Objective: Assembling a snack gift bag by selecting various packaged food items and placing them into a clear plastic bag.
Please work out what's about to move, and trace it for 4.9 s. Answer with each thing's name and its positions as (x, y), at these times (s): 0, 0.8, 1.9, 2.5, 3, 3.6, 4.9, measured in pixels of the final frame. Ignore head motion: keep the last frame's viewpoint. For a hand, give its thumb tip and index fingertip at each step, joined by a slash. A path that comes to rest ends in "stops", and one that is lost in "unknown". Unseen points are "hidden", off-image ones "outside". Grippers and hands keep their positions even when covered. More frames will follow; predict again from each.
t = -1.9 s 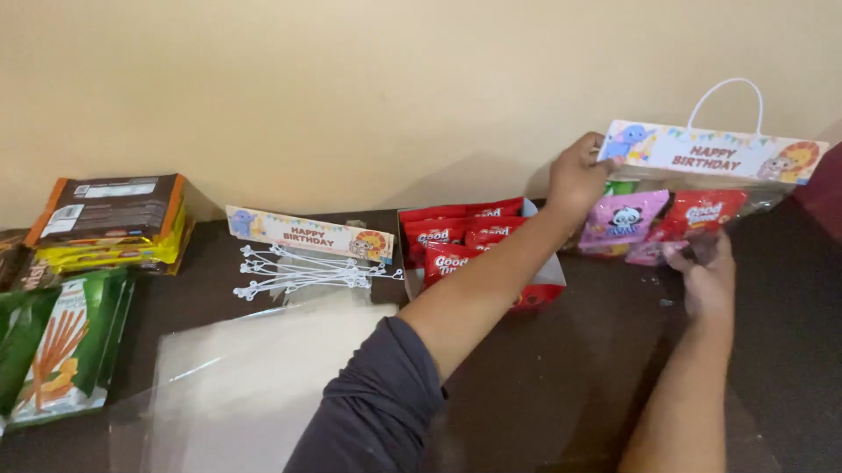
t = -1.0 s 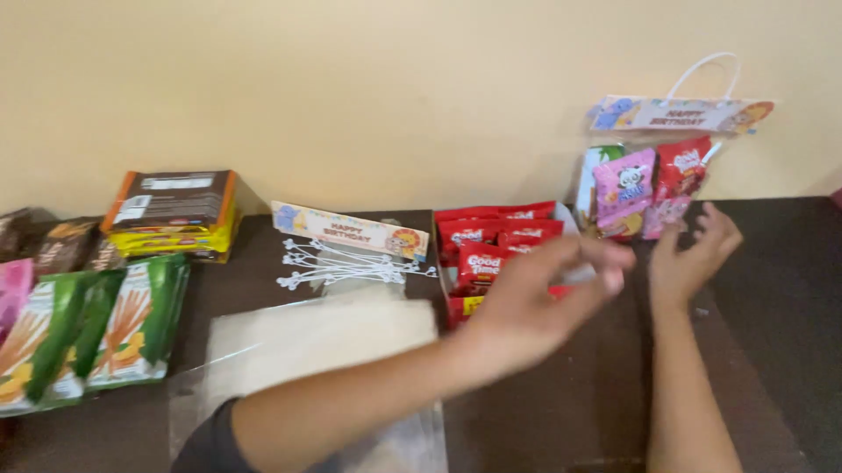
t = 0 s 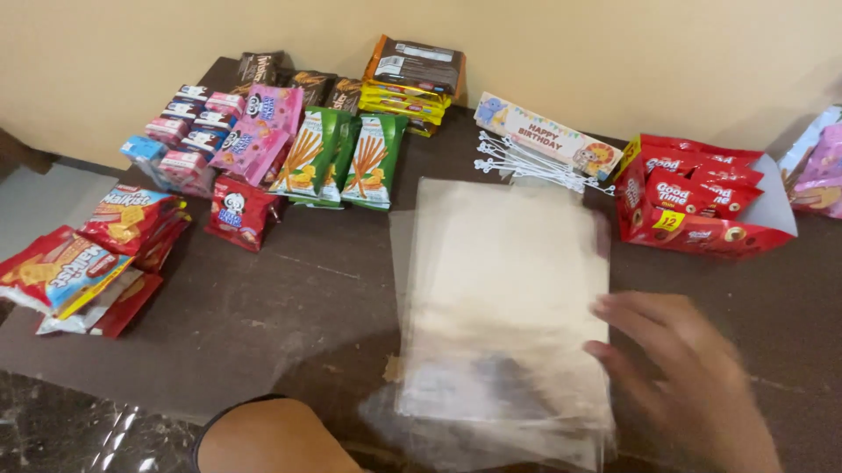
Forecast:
green vegetable stick snack pack: (372, 160) (372, 160) (372, 160) (372, 160) (408, 148) (518, 219) (528, 261)
red Hello Panda packet: (239, 212) (239, 212) (239, 212) (239, 212) (239, 212) (239, 212) (350, 167)
clear plastic bag: (504, 315) (522, 305) (521, 292) (513, 288) stops
left hand: outside (437, 256)/(440, 236) (459, 278)/(467, 238) (473, 273)/(477, 244) (466, 270)/(461, 241) (453, 253)/(453, 232) (383, 189)/(322, 153)
right hand: (597, 361)/(597, 318) (538, 339)/(521, 317) (551, 324)/(562, 270) (490, 294)/(485, 244) (399, 197)/(396, 162) (535, 287)/(521, 250) (522, 325)/(523, 284)

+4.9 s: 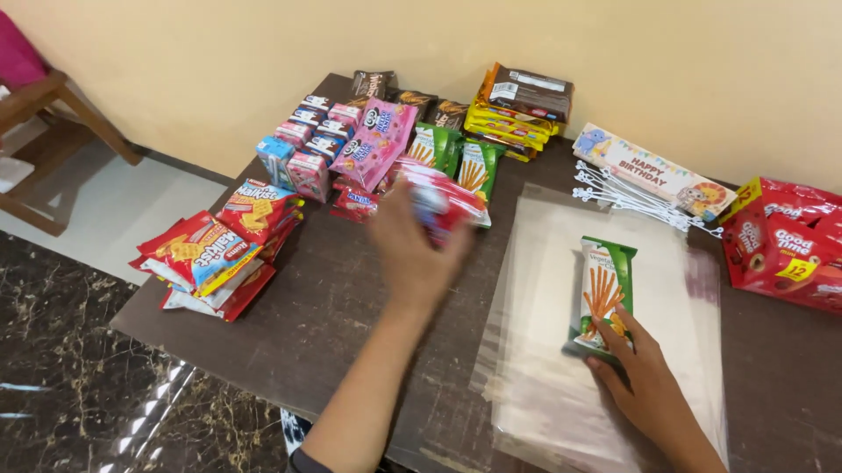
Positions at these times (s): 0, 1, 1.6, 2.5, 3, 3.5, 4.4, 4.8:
green vegetable stick snack pack: (604, 297) (614, 291) (603, 278) stops
red Hello Panda packet: (441, 201) (564, 315) (548, 312) stops
pink milk carton: (308, 175) (308, 175) (308, 175) (301, 166) (407, 177) (547, 228) (540, 248) (540, 248)
red Malkist cracker packet: (197, 251) (197, 251) (197, 251) (197, 251) (197, 251) (197, 251) (194, 247) (216, 244)
left hand: (469, 223)/(408, 184) (565, 319)/(575, 268) (370, 197)/(368, 186) (315, 179)/(310, 172) (425, 187)/(402, 155) (563, 241)/(545, 206) (255, 261)/(218, 236) (208, 266)/(202, 247)
right hand: (595, 364)/(596, 320) (625, 360)/(620, 324) (615, 354)/(626, 317) (618, 356)/(629, 315) (613, 356)/(627, 317) (617, 357)/(629, 321) (621, 350)/(628, 318) (625, 350)/(630, 323)

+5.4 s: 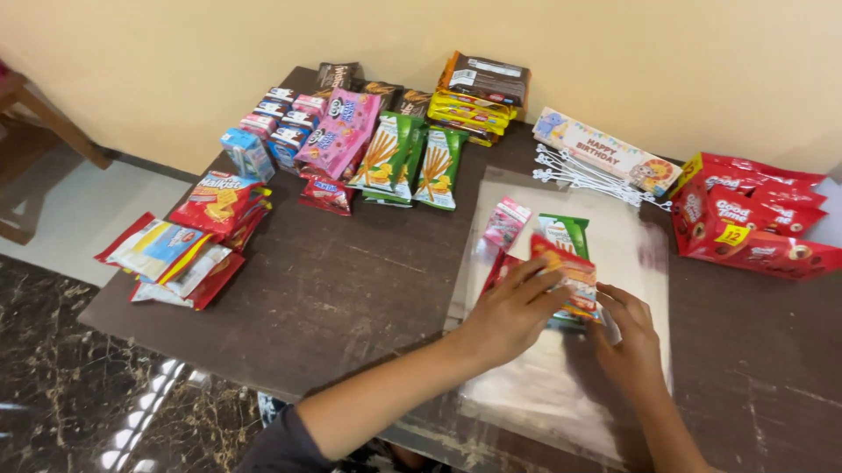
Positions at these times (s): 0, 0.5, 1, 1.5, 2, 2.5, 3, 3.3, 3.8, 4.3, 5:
brown and orange wafer pack: (484, 78) (484, 78) (484, 78) (475, 78) (478, 83) (619, 210) (610, 241) (611, 238) (617, 255) stops
left hand: (550, 302)/(566, 288) (563, 293)/(562, 262) (471, 216)/(474, 208) (477, 226)/(480, 213) (477, 226)/(479, 212) (475, 223)/(480, 214) (472, 222)/(479, 214) (474, 224)/(480, 215) (483, 230)/(487, 220) (494, 230)/(492, 214) (481, 211)/(477, 208)
right hand: (590, 318)/(593, 295) (601, 317)/(598, 296) (581, 297)/(579, 280) (493, 119)/(498, 79) (508, 100)/(507, 87) (649, 218)/(662, 189) (623, 269)/(634, 241) (622, 273)/(633, 245) (615, 217)/(619, 210) (407, 108)/(410, 102) (411, 112)/(407, 116)

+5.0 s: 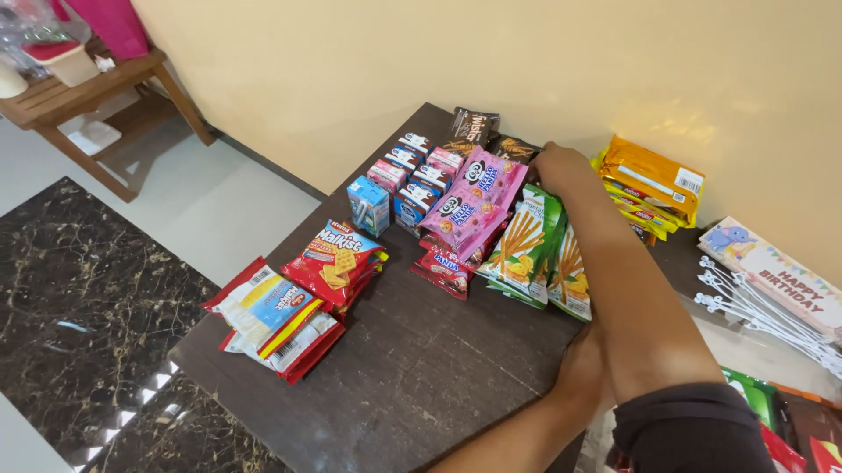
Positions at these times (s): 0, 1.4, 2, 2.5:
left hand: (628, 342)/(618, 331) (632, 370)/(633, 355) (656, 395)/(652, 362) (649, 417)/(652, 363)
right hand: (543, 179)/(536, 181) outside outside outside

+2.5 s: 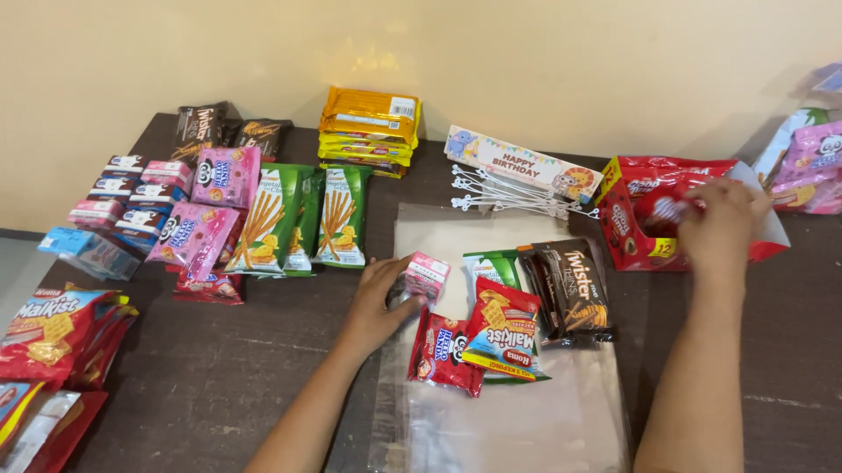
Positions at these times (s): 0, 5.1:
red Good Time cookie packet: (671, 210) (549, 271)

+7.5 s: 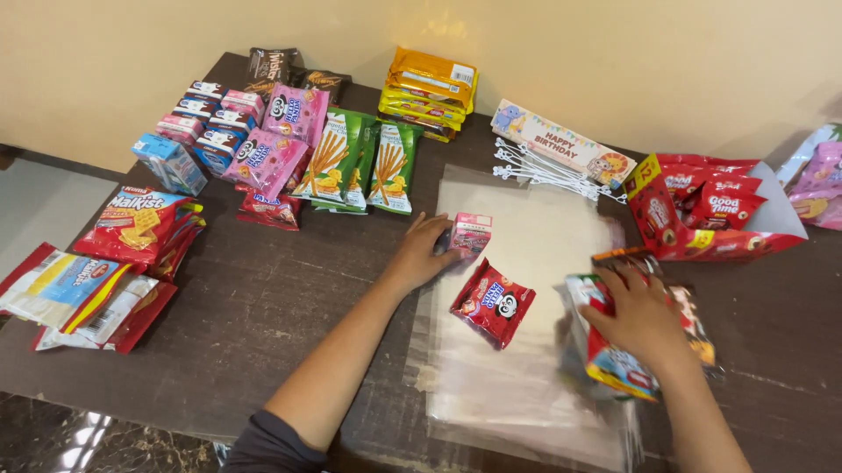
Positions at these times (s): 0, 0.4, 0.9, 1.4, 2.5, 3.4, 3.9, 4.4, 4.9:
green vegetable stick snack pack: (583, 309) (630, 342) (652, 333) (652, 333) hidden hidden hidden hidden hidden
red Hello Panda packet: (493, 302) (493, 302) (493, 302) (488, 302) (630, 327) (682, 294) hidden hidden hidden
pink milk carton: (470, 235) (468, 233) (468, 236) (478, 241) (570, 316) (587, 307) (671, 280) (675, 303) (695, 291)
red Malkist cracker packet: (618, 361) (673, 409) (675, 401) stops
brown and orange wafer pack: (621, 260) (672, 302) (734, 327) (734, 327) (734, 327) (734, 327) (734, 327) (734, 327) hidden
dark brown Twister packet: (691, 326) (746, 375) (760, 399) stops
red Good Time cookie packet: (645, 305) (682, 328) (742, 365) stops
left hand: (462, 257)/(456, 227) (466, 252)/(458, 224) (465, 254)/(457, 224) (478, 260)/(469, 236) (511, 342)/(527, 319) (499, 339)/(505, 333) (504, 310)/(515, 303) (506, 342)/(572, 384) (532, 372)/(551, 358)
right hand: (584, 306)/(600, 272) (629, 347)/(644, 311) (551, 345)/(552, 286) (495, 334)/(485, 272) (615, 329)/(616, 291) (582, 329)/(580, 287) (720, 268)/(693, 241) (730, 263)/(659, 247) (764, 267)/(683, 256)

